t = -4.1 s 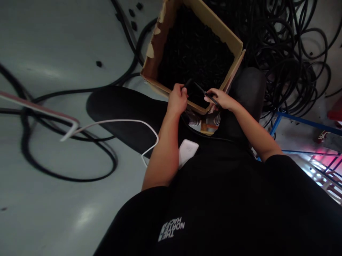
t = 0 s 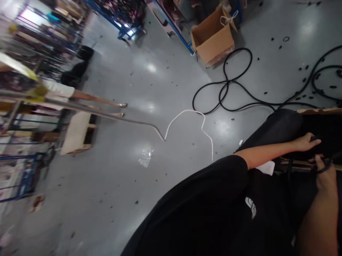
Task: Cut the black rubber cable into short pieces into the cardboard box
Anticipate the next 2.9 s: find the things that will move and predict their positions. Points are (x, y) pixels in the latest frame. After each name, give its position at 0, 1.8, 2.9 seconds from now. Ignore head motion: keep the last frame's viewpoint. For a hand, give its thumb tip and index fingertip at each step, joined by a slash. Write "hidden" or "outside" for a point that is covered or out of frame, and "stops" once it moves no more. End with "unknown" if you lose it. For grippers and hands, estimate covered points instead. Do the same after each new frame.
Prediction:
long black rubber cable: (315, 138) (300, 148) (297, 150)
left hand: (332, 137)/(314, 140) (303, 153)/(301, 149) (302, 156)/(300, 149)

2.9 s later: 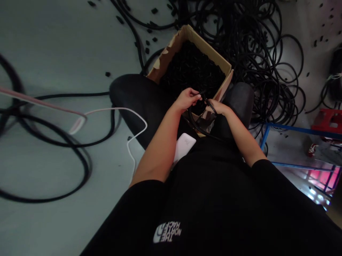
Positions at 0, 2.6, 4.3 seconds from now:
left hand: (204, 97)/(197, 93) (196, 98)/(192, 92) (202, 97)/(196, 95)

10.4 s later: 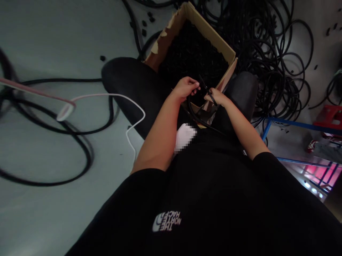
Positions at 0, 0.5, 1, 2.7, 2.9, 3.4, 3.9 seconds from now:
long black rubber cable: (195, 83) (194, 80) (193, 79) (195, 82) (193, 80) (194, 80) (191, 76)
left hand: (199, 86)/(197, 83) (198, 84)/(194, 79) (200, 83)/(194, 80) (201, 84)/(195, 81) (200, 82)/(194, 80) (197, 83)/(192, 79) (197, 74)/(194, 76)

